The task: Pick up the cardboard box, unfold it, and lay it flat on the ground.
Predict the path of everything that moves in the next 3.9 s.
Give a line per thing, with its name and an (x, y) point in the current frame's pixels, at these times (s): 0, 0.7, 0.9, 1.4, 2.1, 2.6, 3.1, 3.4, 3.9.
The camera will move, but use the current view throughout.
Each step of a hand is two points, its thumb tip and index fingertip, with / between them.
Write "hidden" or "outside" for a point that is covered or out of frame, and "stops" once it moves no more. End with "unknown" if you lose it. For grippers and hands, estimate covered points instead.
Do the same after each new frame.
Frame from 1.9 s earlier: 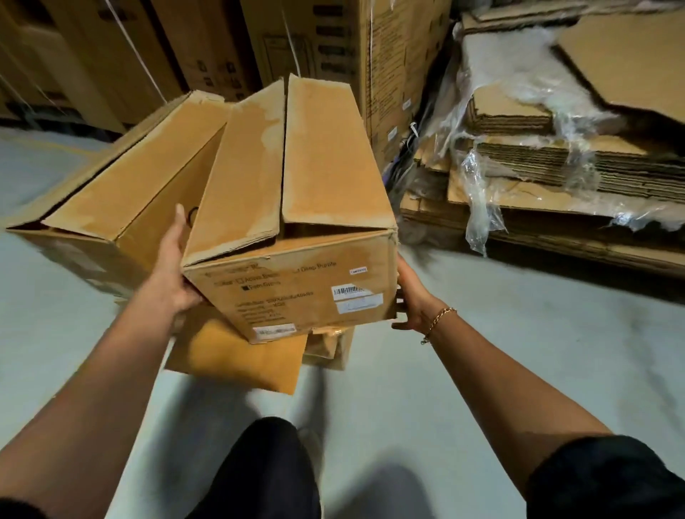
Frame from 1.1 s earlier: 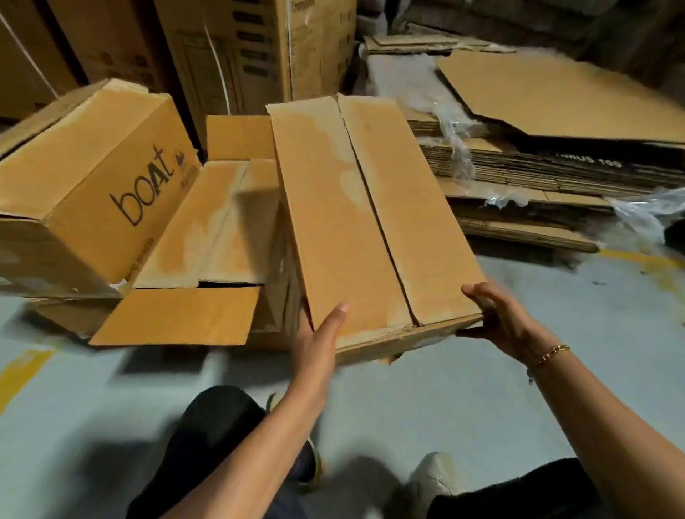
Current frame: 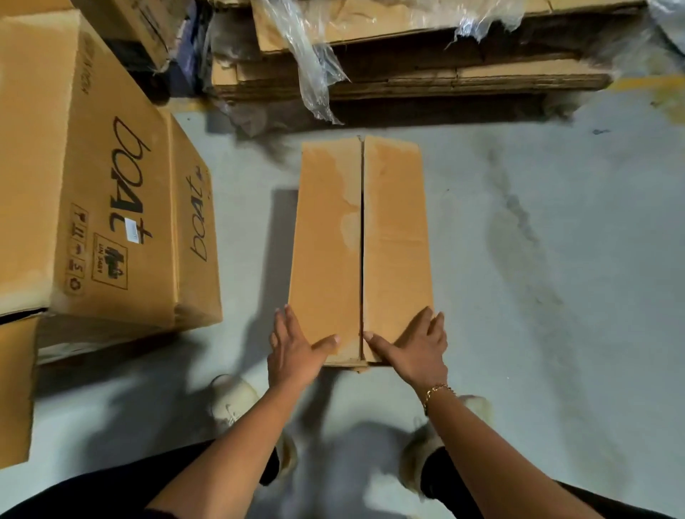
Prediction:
brown boAt cardboard box with white barcode labels: (362, 251) (385, 249) (369, 253) (368, 251) (356, 257) (377, 268) (361, 270) (381, 266) (377, 284)
left hand: (338, 335)/(285, 306) (339, 328)/(316, 270) (259, 311)/(228, 273) (342, 297)/(330, 282) (327, 395)/(300, 347) (355, 271)/(334, 232) (406, 369)/(381, 307) (401, 351)/(380, 310) (402, 324)/(358, 282)
right hand: (367, 332)/(427, 312) (501, 330)/(496, 337) (501, 350)/(501, 349) (456, 339)/(448, 341) (444, 316)/(442, 321) (320, 387)/(333, 371) (471, 358)/(461, 370) (553, 348)/(503, 338) (465, 333)/(457, 320)

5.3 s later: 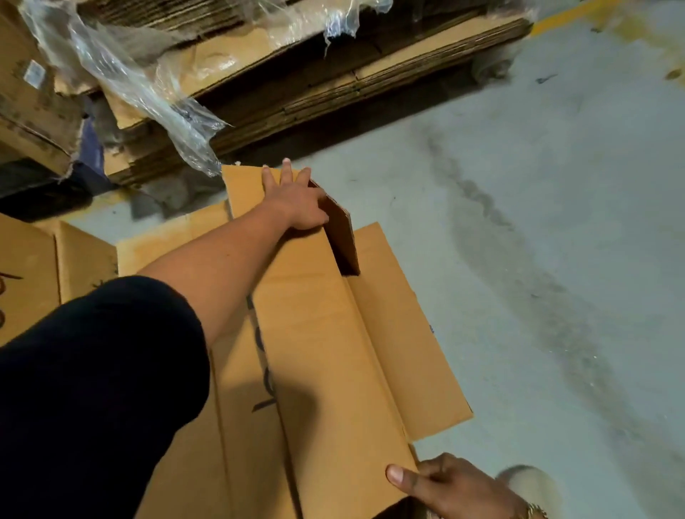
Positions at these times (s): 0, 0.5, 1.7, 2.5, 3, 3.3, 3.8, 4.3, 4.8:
brown boAt cardboard box with white barcode labels: (305, 348) (306, 333) (267, 315) (307, 338) (323, 334) (421, 287) outside outside outside
left hand: (328, 213)/(326, 192) (326, 193)/(306, 177) (216, 332)/(170, 316) (258, 406)/(244, 416) unknown
right hand: (384, 463)/(394, 504) (387, 480)/(404, 502) (379, 322)/(374, 325) (434, 359)/(454, 352) (463, 371)/(467, 374) (565, 347)/(565, 349) outside outside outside

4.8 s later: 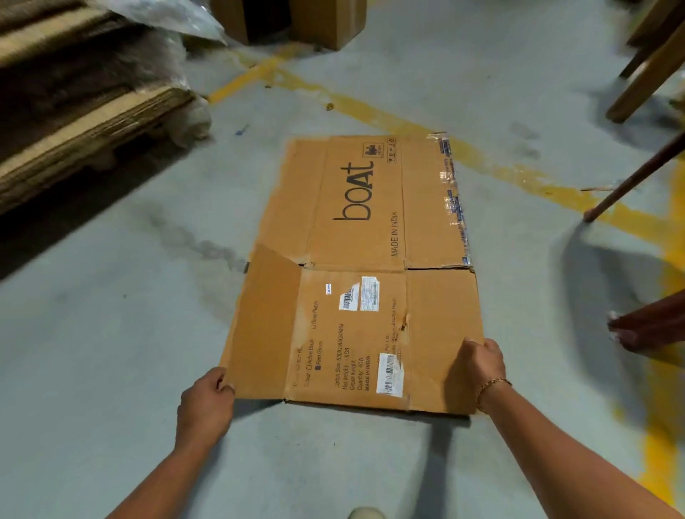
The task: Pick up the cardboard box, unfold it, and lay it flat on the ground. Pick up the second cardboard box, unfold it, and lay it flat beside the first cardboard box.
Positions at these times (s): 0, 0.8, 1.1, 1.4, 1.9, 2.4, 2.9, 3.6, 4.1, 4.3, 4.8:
brown boAt cardboard box with white barcode labels: (359, 273) outside stops
left hand: (226, 389)/(236, 387) (213, 424)/(174, 399) outside unknown
right hand: (468, 342)/(467, 343) (381, 324)/(401, 297) (210, 421)/(220, 354) unknown

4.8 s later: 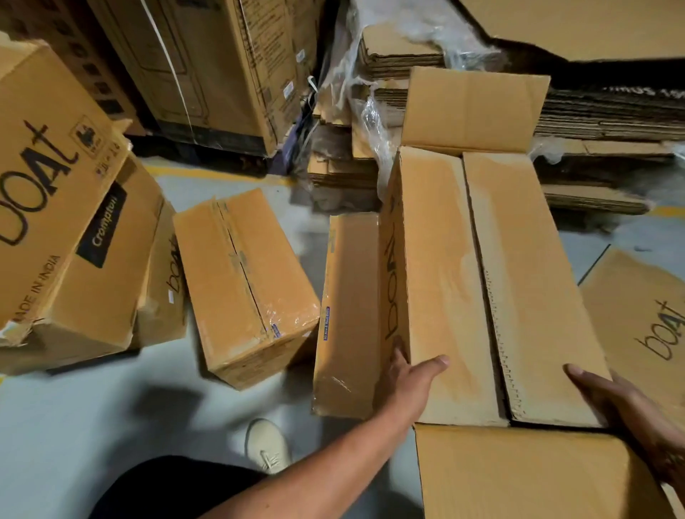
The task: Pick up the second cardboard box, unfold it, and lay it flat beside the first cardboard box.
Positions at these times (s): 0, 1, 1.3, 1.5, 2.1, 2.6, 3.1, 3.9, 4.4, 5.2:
brown boAt cardboard box with pale worn flaps: (482, 294) (404, 318) (414, 315) (414, 315) (411, 315) (399, 312) (375, 311) (400, 312) (434, 311) (396, 304)
brown boAt cardboard box with clear taped seam: (248, 284) (248, 284) (250, 284) (246, 279) (208, 278) stops
left hand: (452, 354)/(408, 342) (359, 343)/(343, 340) (279, 323)/(280, 343) (235, 312)/(249, 330) (376, 329)/(332, 311) (416, 380)/(373, 325) (304, 343)/(308, 288) (328, 385)/(322, 331) (364, 316)/(364, 322) (332, 321)/(319, 276)
right hand: (572, 368)/(563, 353) (461, 378)/(461, 371) (458, 371)/(462, 367) unknown

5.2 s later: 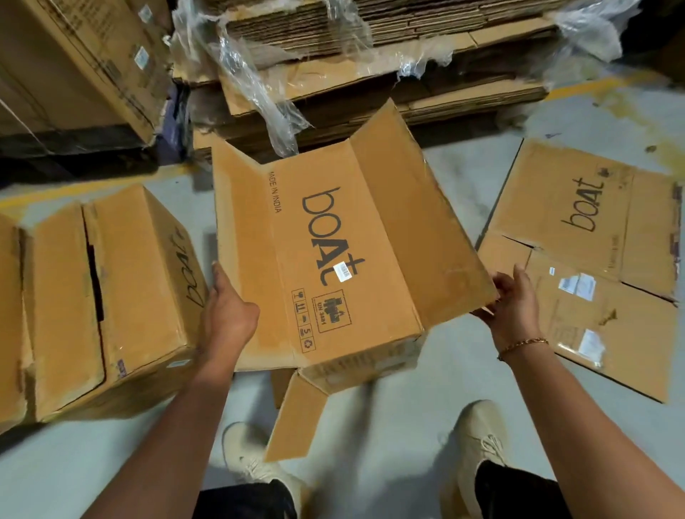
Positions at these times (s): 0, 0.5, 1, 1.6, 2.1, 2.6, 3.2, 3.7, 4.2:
brown boAt cardboard box with pale worn flaps: (337, 262) (340, 263) (327, 266) (325, 263) (333, 279) (335, 280) (345, 296) (343, 297) (334, 299)
left hand: (243, 305)/(210, 261) (298, 302)/(261, 263) (267, 298)/(243, 252) (230, 282)/(210, 269) (270, 312)/(248, 306) (276, 351)/(259, 362) (253, 369)/(255, 376) (229, 353)/(236, 362) (232, 356)/(238, 366)
right hand: (509, 265)/(482, 278) (382, 283)/(409, 257) (400, 330)/(405, 334) (396, 306)/(409, 320) (419, 299)/(432, 286) (423, 334)/(444, 329) (435, 350)/(439, 366) (419, 388)/(400, 403) (378, 377)/(354, 397)

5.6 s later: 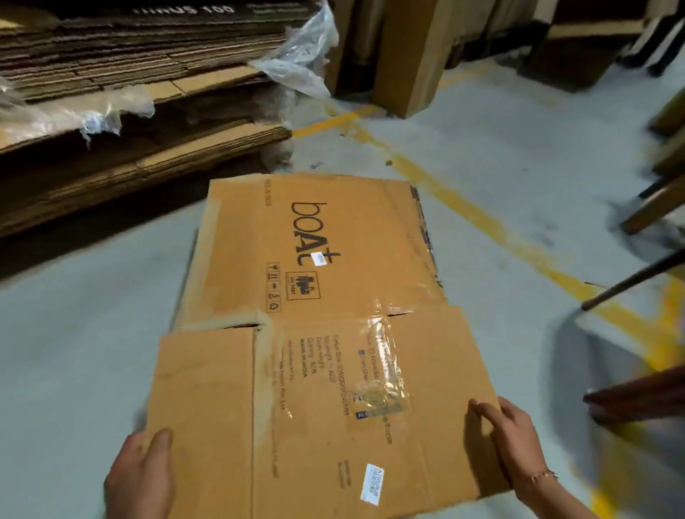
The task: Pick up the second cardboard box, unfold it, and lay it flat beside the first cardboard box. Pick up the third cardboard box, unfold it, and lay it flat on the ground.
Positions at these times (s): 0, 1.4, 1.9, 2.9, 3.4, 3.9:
brown boAt cardboard box with clear taped seam: outside outside outside outside (93, 435) (92, 428)

